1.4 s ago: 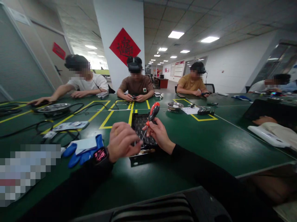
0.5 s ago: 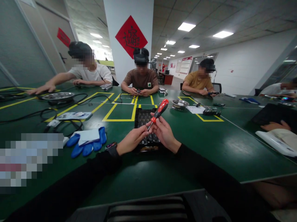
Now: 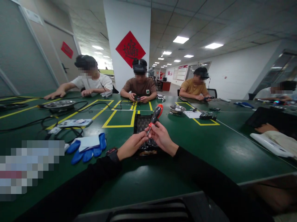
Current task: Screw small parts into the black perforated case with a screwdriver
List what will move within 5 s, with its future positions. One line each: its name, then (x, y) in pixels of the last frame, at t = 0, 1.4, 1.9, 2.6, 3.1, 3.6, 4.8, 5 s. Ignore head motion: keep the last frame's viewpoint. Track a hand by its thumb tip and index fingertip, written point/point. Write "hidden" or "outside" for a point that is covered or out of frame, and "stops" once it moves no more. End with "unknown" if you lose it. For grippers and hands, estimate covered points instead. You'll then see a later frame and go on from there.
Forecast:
red and black screwdriver: (154, 119) (153, 121) (151, 120) (152, 120) (152, 121) (154, 122) (163, 122) (162, 121)
left hand: (148, 138)/(145, 142) (147, 138)/(147, 142) (148, 138)/(147, 142) (147, 139)/(151, 137) (147, 138)/(151, 138) (146, 139)/(151, 129) (135, 131)/(133, 130) (135, 130)/(133, 129)
right hand: (153, 126)/(151, 125) (151, 127)/(150, 126) (152, 125)/(148, 125) (152, 126)/(149, 126) (153, 125)/(147, 123) (151, 128)/(152, 127) (168, 119)/(166, 121) (165, 120)/(164, 119)

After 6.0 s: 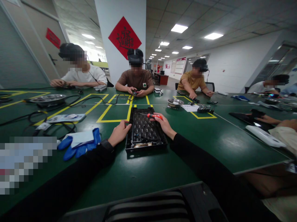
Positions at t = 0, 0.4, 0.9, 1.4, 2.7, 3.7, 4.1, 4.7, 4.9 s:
red and black screwdriver: (152, 116) (156, 117) (156, 119) (156, 119) (156, 119) (160, 119) (160, 120) hidden hidden
left hand: (131, 124)/(129, 123) (131, 124)/(129, 122) (133, 126)/(132, 125) (134, 126)/(134, 124) (134, 126)/(134, 126) (133, 125)/(133, 125) (134, 126)/(134, 125) (142, 130)/(142, 130) (142, 131)/(142, 130)
right hand: (157, 117)/(155, 114) (167, 114)/(162, 115) (169, 114)/(163, 116) (169, 114)/(163, 117) (169, 114)/(164, 116) (159, 121)/(160, 120) (159, 121)/(160, 121) (143, 132)/(140, 130) (144, 132)/(142, 129)

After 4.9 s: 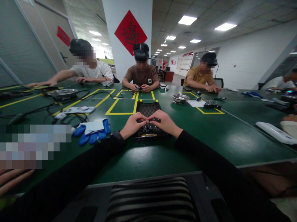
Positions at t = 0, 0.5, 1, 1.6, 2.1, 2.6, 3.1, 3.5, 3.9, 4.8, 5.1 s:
red and black screwdriver: hidden hidden (165, 114) (165, 114) (166, 116) (167, 118) (172, 109) (173, 104) (165, 109) (165, 104) (163, 105)
left hand: (148, 122)/(148, 121) (149, 123)/(149, 123) (149, 123)/(149, 120) (150, 123)/(148, 120) (149, 122)/(148, 120) (145, 117)/(146, 120) (146, 115)/(146, 117) (150, 105)/(154, 111) (153, 115)/(153, 121) (157, 126)/(156, 126) (157, 126)/(157, 127)
right hand: (151, 123)/(148, 120) (151, 123)/(149, 121) (154, 131)/(152, 129) (154, 133)/(151, 131) (159, 117)/(157, 116) (166, 118)/(168, 116) (173, 108)/(174, 113) (180, 101)/(176, 107) (167, 108)/(165, 106) (164, 108)/(161, 105) (165, 107)/(160, 106)

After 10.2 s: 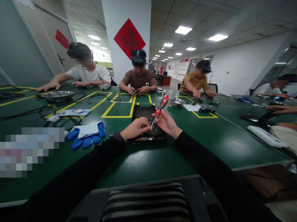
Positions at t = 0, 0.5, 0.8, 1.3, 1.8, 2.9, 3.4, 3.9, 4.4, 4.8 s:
red and black screwdriver: (161, 109) (159, 109) (161, 109) (160, 109) (160, 108) (161, 109) (167, 109) (167, 114) stops
left hand: (152, 129)/(150, 130) (153, 128)/(151, 130) (152, 127)/(151, 130) (152, 128)/(151, 130) (152, 128)/(151, 130) (152, 127)/(152, 130) (143, 114)/(146, 117) (140, 113)/(144, 118) (142, 118)/(144, 116) (145, 123)/(144, 120)
right hand: (162, 111)/(157, 110) (160, 112)/(157, 111) (160, 112)/(158, 112) (160, 113)/(159, 112) (161, 112)/(156, 110) (162, 111)/(160, 111) (166, 110)/(166, 110) (163, 115)/(165, 114) (165, 114)/(165, 116) (165, 113)/(166, 117)

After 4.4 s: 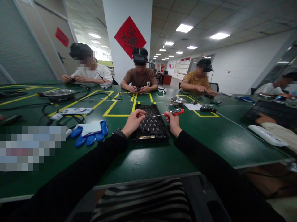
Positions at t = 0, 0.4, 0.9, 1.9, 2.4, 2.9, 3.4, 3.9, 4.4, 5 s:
red and black screwdriver: (171, 113) (169, 114) (178, 111) hidden hidden hidden hidden hidden hidden hidden
left hand: (145, 117)/(146, 114) (147, 122)/(146, 119) (148, 120)/(148, 119) (147, 122)/(150, 123) (150, 123)/(151, 123) (152, 124)/(150, 124) (152, 124)/(150, 125) (151, 124)/(150, 124) (151, 124)/(150, 125) (153, 124)/(153, 123)
right hand: (167, 112)/(167, 115) (167, 112)/(168, 115) (173, 110)/(172, 109) (155, 127)/(154, 127) (155, 123)/(155, 124) (152, 123)/(153, 123) (152, 124)/(151, 123) (152, 122)/(153, 122) (151, 124)/(151, 123) (156, 129)/(154, 128)

